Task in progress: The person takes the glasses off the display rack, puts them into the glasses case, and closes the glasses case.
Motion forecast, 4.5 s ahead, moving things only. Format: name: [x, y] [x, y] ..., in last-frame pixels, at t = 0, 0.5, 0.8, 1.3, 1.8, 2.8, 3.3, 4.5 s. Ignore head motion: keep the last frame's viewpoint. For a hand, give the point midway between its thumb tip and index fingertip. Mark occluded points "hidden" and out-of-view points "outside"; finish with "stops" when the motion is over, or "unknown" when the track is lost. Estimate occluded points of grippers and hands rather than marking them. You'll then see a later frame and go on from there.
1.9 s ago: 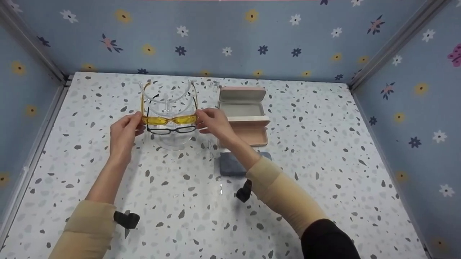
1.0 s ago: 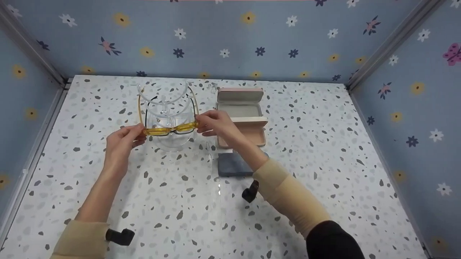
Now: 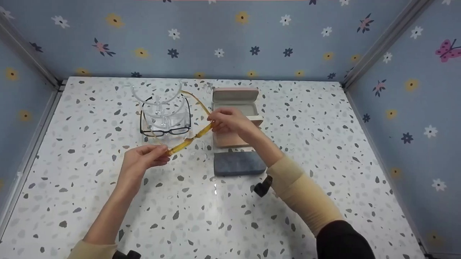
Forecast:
yellow-tinted glasses: [192, 140] [211, 139] [218, 141] [228, 140] [234, 141] [238, 142] stops
left hand: [164, 144] [182, 146] [189, 145] [197, 140] [202, 134] [208, 133] stops
right hand: [204, 115] [219, 113] [228, 114] [244, 120] [253, 125] [257, 130] stops

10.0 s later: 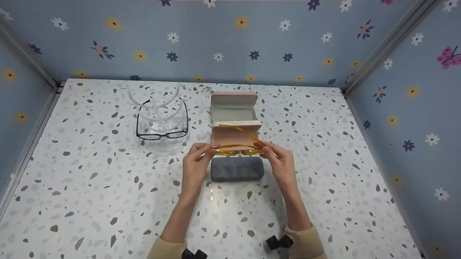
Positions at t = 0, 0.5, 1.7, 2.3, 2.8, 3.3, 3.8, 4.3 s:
yellow-tinted glasses: [239, 151] [239, 151] [240, 152] [240, 148] [239, 143] [239, 140] stops
left hand: [212, 143] [212, 144] [212, 144] [214, 141] [215, 137] [215, 134] stops
right hand: [255, 140] [255, 141] [256, 146] [255, 139] [254, 133] [254, 132] [250, 132] [249, 132]

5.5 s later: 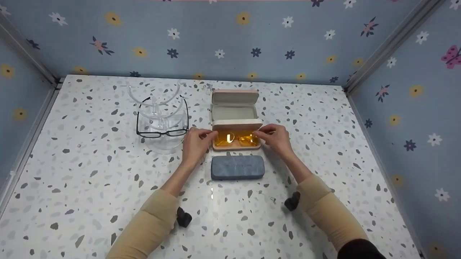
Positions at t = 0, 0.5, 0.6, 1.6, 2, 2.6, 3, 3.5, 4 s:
right hand: [251, 128] [252, 122] [252, 121] [250, 123] [249, 126] [248, 128] [248, 129] [248, 131] [247, 137]

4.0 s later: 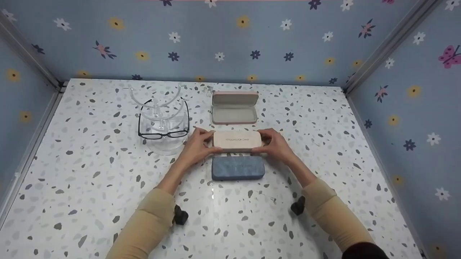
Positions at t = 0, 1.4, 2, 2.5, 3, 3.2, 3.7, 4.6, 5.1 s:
left hand: [213, 136] [207, 143] [177, 143] [145, 136] [126, 127] [127, 126] [133, 124] [139, 127] [142, 135]
right hand: [247, 138] [251, 132] [232, 123] [207, 120] [195, 119] [191, 119] [184, 122] [180, 126] [184, 126]

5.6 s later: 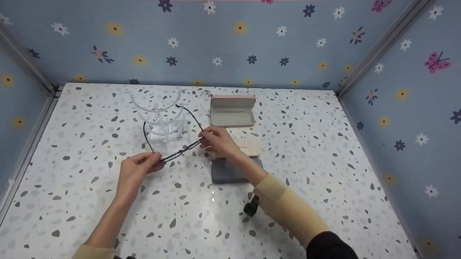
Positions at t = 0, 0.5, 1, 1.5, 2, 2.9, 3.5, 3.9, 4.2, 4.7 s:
black-framed glasses: [181, 151] [197, 156] [214, 158] [224, 157] [233, 153] [237, 154] stops
left hand: [156, 151] [172, 159] [188, 158] [196, 150] [201, 141] [204, 139] [206, 141] [208, 142] [209, 142] [212, 142]
right hand: [195, 132] [209, 134] [226, 137] [240, 141] [249, 140] [254, 141] stops

